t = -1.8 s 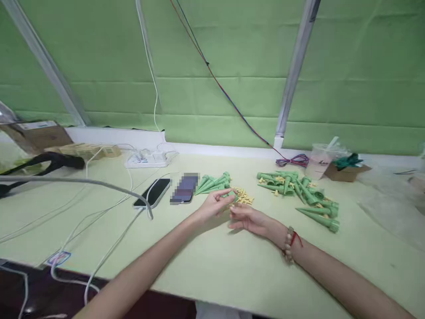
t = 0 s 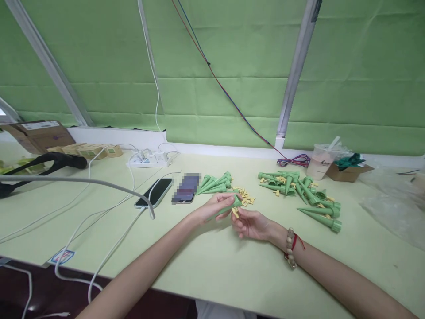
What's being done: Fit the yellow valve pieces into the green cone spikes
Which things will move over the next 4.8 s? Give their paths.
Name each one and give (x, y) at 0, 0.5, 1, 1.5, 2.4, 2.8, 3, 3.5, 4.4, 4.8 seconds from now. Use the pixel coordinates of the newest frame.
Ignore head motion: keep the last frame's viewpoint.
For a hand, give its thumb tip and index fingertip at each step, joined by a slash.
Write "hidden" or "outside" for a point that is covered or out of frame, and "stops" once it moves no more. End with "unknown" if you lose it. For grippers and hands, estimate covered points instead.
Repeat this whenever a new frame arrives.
green cone spike: (232, 204) (234, 202) (229, 197) (227, 202) (227, 200) (226, 199) (228, 198) (226, 197) (229, 199) (225, 195)
yellow valve piece: (235, 213) (236, 208) (238, 204) (234, 202) (233, 201) (233, 200) (234, 201) (232, 201) (235, 203) (231, 197)
left hand: (235, 196)/(244, 202) (242, 200)/(243, 199) (236, 193)/(236, 193) (229, 188)/(232, 191) (228, 187)/(230, 194) (230, 186)/(232, 190) (230, 186)/(234, 192) (231, 186)/(234, 188) (234, 188)/(237, 191) (227, 183)/(234, 189)
right hand: (237, 210)/(234, 219) (233, 215)/(246, 220) (233, 207)/(243, 213) (230, 207)/(240, 209) (232, 206)/(234, 204) (229, 203)/(231, 213) (235, 201)/(237, 210) (232, 200)/(227, 204) (229, 207)/(236, 211) (232, 196)/(229, 208)

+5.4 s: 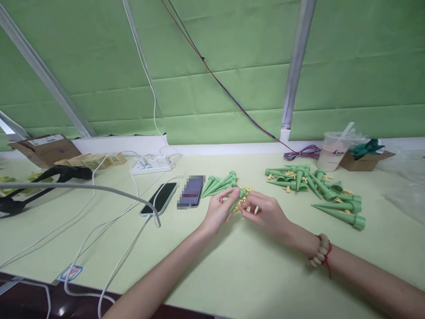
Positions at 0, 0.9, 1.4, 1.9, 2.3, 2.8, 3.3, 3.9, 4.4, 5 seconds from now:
left hand: (241, 191)/(241, 189) (243, 192)/(244, 190) (237, 187)/(243, 189) (239, 189)/(243, 192) (236, 187)/(239, 186) (242, 191)/(244, 190) (231, 183)/(240, 184) (239, 189)/(242, 188) (242, 191)/(242, 187) (238, 188)/(241, 189)
right hand: (240, 207)/(248, 212) (239, 209)/(250, 206) (239, 197)/(241, 199) (241, 205)/(247, 208) (238, 197)/(236, 210) (237, 209)/(249, 209) (245, 198)/(238, 204) (247, 207)/(249, 210) (237, 206)/(237, 210) (243, 203)/(246, 205)

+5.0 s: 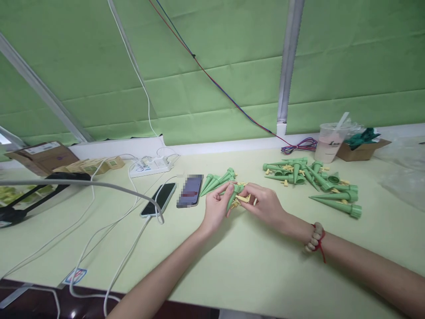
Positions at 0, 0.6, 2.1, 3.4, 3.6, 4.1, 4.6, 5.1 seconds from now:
green cone spike: hidden hidden (217, 181) (249, 217) (256, 225) (266, 226) (242, 199) (224, 193)
yellow valve piece: hidden hidden hidden hidden (262, 219) (266, 216) (248, 197) (246, 190)
left hand: (234, 185)/(238, 186) (227, 181)/(233, 184) (223, 190)/(228, 177) unknown
right hand: (240, 199)/(243, 202) (237, 199)/(247, 199) (288, 178)/(291, 186) (259, 210)/(269, 226) (261, 209)/(271, 228) (262, 206)/(275, 230) (244, 186)/(254, 199) (222, 180)/(232, 192)

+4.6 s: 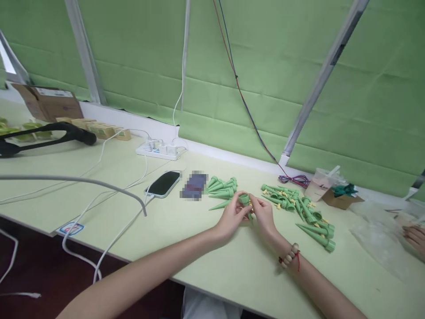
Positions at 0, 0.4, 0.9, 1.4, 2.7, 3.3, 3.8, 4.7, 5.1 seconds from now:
green cone spike: (246, 205) (233, 195) (245, 193) (249, 199) hidden (222, 196) (223, 197) (220, 198) (219, 199)
yellow valve piece: (251, 205) (250, 198) (250, 192) (254, 200) (231, 197) (227, 197) (227, 198) (226, 198) (225, 194)
left hand: (253, 205)/(249, 194) (230, 186)/(229, 186) (236, 206)/(236, 192) (226, 201)/(219, 197) unknown
right hand: (251, 194)/(256, 208) (234, 183)/(240, 196) (252, 183)/(255, 192) (257, 191)/(258, 202) (230, 196)/(232, 199) (227, 197)/(228, 197) (227, 198)/(227, 196) (229, 198)/(228, 196) (243, 191)/(243, 192)

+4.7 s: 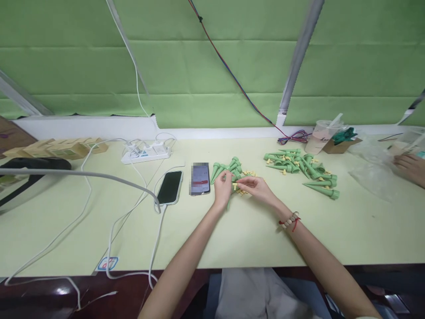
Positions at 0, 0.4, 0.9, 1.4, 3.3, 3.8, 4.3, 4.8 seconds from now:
right hand: (238, 186)/(236, 182) (250, 174)/(249, 173) (236, 190)/(238, 187) (235, 189)/(239, 189) (235, 195)/(236, 193) (231, 187)/(237, 191) (234, 184)/(230, 190) (235, 187)/(234, 191)

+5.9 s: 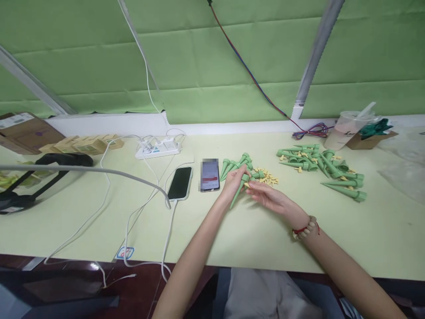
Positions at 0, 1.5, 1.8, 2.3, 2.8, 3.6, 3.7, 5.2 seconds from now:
green cone spike: (240, 187) (246, 184) (248, 183) (249, 183) (248, 182) (257, 174) (264, 174) (275, 195)
yellow valve piece: (246, 184) (252, 183) (255, 181) (255, 185) (252, 182) (267, 173) (276, 172) hidden
left hand: (247, 164)/(250, 178) (243, 165)/(252, 177) (248, 166)/(252, 179) (254, 169)/(263, 175) (253, 168)/(259, 171) (264, 190)/(267, 190) unknown
right hand: (250, 184)/(248, 184) (248, 185)/(256, 186) (252, 181)/(256, 181) (254, 185)/(254, 188) (248, 184)/(255, 187) (266, 171)/(266, 171) (273, 170)/(273, 171) (274, 187)/(276, 189)

